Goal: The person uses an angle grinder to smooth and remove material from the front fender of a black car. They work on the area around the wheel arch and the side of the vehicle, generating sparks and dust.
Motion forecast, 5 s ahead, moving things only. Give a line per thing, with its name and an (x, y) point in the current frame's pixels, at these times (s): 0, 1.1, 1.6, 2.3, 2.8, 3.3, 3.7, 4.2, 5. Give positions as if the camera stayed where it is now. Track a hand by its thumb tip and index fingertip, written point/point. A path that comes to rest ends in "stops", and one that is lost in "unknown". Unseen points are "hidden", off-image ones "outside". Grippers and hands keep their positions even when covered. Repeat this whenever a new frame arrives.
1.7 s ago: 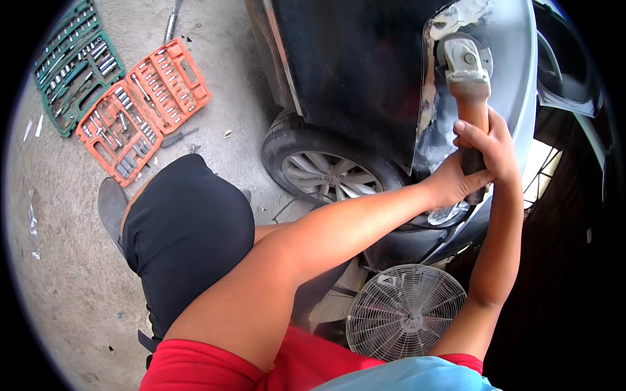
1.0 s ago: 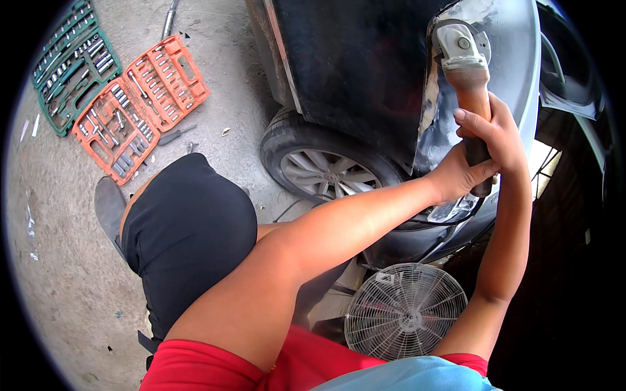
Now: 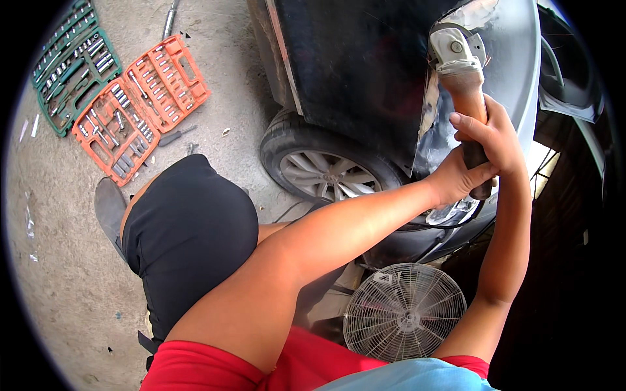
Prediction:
orange angle grinder: (468, 101) (476, 114) (478, 108) (494, 138) (468, 106) (477, 106) (486, 114) (480, 98) (485, 95)
left hand: (501, 167)/(497, 165) (500, 179)/(493, 177) (504, 172)/(497, 163) (487, 208)/(482, 169) (481, 177)/(480, 164) (484, 177)/(482, 164) (491, 181)/(487, 167) (490, 169)/(486, 160) (495, 167)/(488, 157)
right hand: (453, 117)/(461, 111) (461, 127)/(465, 120) (465, 120)/(466, 115) (481, 155)/(476, 134) (456, 120)/(458, 111) (465, 115)/(463, 109) (476, 120)/(471, 115) (470, 104)/(465, 103) (477, 100)/(469, 98)

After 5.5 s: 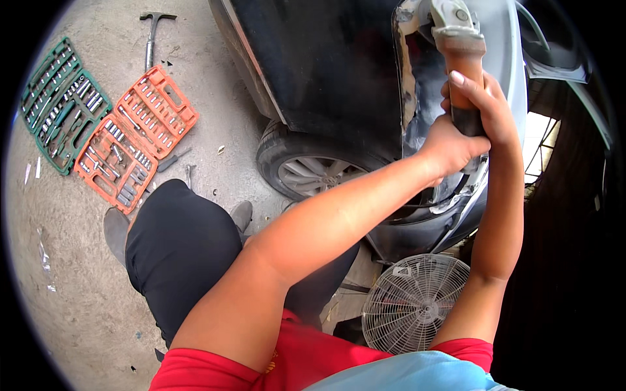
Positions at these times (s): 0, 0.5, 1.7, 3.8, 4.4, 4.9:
orange angle grinder: (464, 68) (459, 80) (470, 67) (470, 86) (477, 71) (467, 86)
left hand: (485, 145)/(479, 135) (483, 152)/(474, 139) (494, 142)/(489, 134) (496, 154)/(488, 143) (499, 148)/(492, 136) (493, 157)/(484, 142)
right hand: (454, 74)/(450, 79) (450, 90)/(444, 89) (464, 75)/(457, 74) (459, 87)/(455, 91) (465, 75)/(460, 79) (461, 89)/(455, 90)

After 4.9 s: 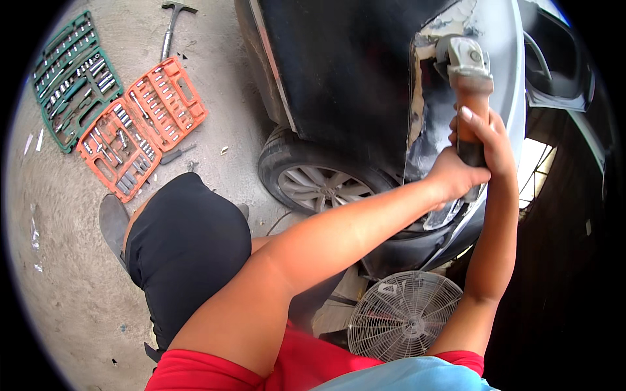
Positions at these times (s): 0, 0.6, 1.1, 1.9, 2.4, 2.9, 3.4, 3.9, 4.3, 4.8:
orange angle grinder: (472, 106) (456, 123) (454, 119) (459, 123) (452, 114) (461, 112) (462, 108) (467, 114) (455, 118) (465, 114)
left hand: (492, 173)/(483, 159) (476, 189)/(471, 175) (475, 186)/(471, 175) (477, 184)/(470, 176) (480, 179)/(474, 172) (488, 181)/(482, 171) (490, 176)/(486, 169) (490, 184)/(484, 170) (485, 184)/(480, 174) (488, 179)/(483, 171)
right hand: (467, 108)/(460, 109) (443, 135)/(445, 132) (438, 134)/(444, 126) (442, 134)/(447, 128) (434, 129)/(442, 121) (446, 125)/(452, 122) (447, 117)/(453, 116) (451, 122)/(455, 120) (440, 128)/(447, 123) (446, 122)/(453, 117)

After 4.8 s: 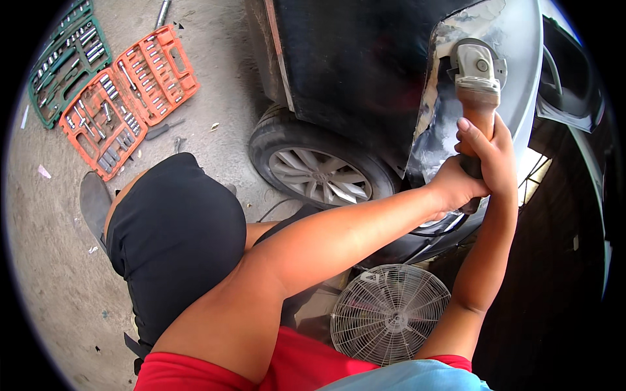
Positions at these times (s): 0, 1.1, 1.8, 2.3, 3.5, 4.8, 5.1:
orange angle grinder: (478, 114) (458, 122) (471, 117) (467, 117) (457, 125) (461, 121) (464, 117)
right hand: (459, 120)/(464, 116) (443, 136)/(449, 127) (453, 129)/(459, 124) (454, 126)/(458, 121) (445, 134)/(452, 129) (449, 134)/(456, 128) (448, 127)/(459, 125)

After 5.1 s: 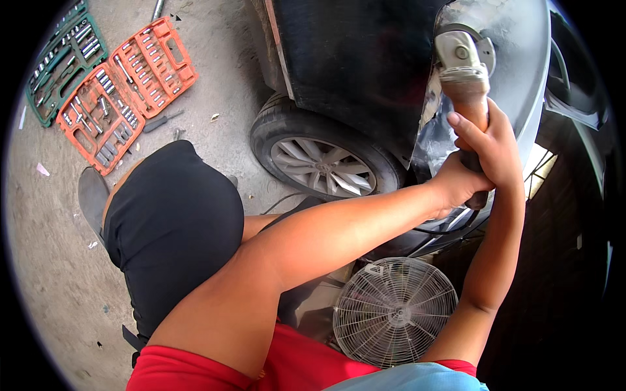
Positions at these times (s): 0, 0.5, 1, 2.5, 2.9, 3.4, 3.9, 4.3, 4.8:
orange angle grinder: (468, 106) (477, 97) (488, 109) (465, 117) (464, 116) (465, 109) (483, 115) (493, 111) (487, 113)
left hand: (500, 184)/(495, 175) (505, 178)/(500, 165) (506, 186)/(500, 176) (495, 192)/(489, 181) (495, 189)/(490, 181) (499, 185)/(493, 179) (505, 186)/(498, 174) (512, 184)/(505, 170) (490, 192)/(483, 177)
right hand: (452, 115)/(463, 113) (460, 107)/(469, 106) (471, 117)/(473, 116) (451, 129)/(459, 127) (448, 129)/(458, 125) (452, 124)/(459, 120) (466, 122)/(471, 121) (477, 116)/(479, 117) (477, 124)/(476, 122)

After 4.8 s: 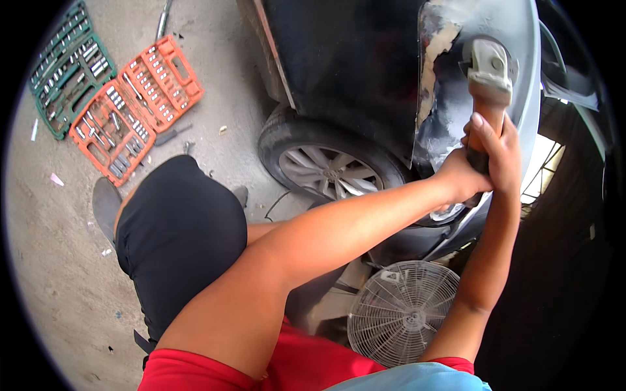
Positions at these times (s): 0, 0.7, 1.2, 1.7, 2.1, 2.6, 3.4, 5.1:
orange angle grinder: (488, 109) (416, 221) (374, 215) (363, 212) (355, 214) (358, 215) (357, 215) (443, 169)
left hand: (496, 188)/(488, 175) (368, 246)/(365, 225) (326, 249)/(327, 207) (320, 248)/(317, 200) (309, 251)/(312, 200) (308, 251)/(313, 198) (303, 246)/(316, 192) (453, 229)/(451, 213)
right hand: (477, 120)/(477, 120) (398, 242)/(408, 204) (360, 247)/(372, 207) (360, 245)/(364, 206) (355, 253)/(360, 221) (355, 253)/(360, 211) (348, 249)/(352, 212) (431, 188)/(436, 169)

